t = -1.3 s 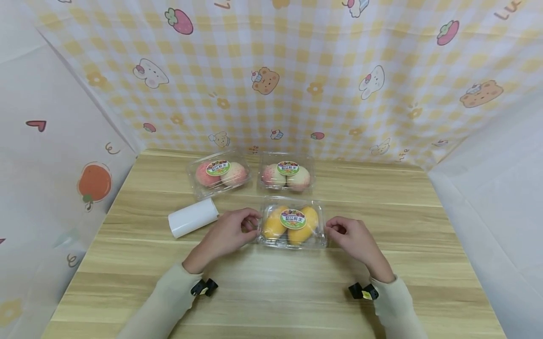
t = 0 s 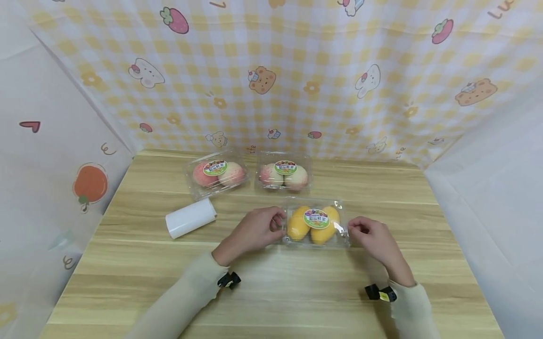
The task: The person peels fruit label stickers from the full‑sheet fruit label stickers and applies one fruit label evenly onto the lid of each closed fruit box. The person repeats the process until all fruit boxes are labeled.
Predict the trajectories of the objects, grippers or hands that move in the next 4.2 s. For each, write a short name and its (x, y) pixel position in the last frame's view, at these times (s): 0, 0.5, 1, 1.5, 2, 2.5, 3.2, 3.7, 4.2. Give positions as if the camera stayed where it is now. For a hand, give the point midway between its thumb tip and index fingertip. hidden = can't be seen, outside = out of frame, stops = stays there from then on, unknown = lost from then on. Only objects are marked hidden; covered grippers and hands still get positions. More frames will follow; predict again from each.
clear plastic box of yellow mangoes: (315, 223) (325, 222) (334, 222) (340, 219) (341, 216) (343, 213) (346, 204) (348, 198) (350, 192)
left hand: (282, 227) (293, 225) (303, 224) (308, 219) (310, 219) (316, 221) (319, 209) (322, 199) (323, 190)
right hand: (346, 229) (357, 228) (365, 227) (372, 225) (373, 224) (374, 221) (378, 212) (380, 206) (380, 201)

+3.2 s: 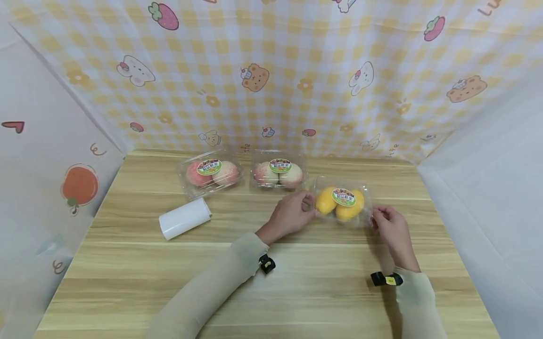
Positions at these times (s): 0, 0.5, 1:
clear plastic box of yellow mangoes: (341, 202) (343, 195) (345, 190)
left hand: (314, 207) (317, 197) (318, 188)
right hand: (372, 209) (374, 203) (374, 198)

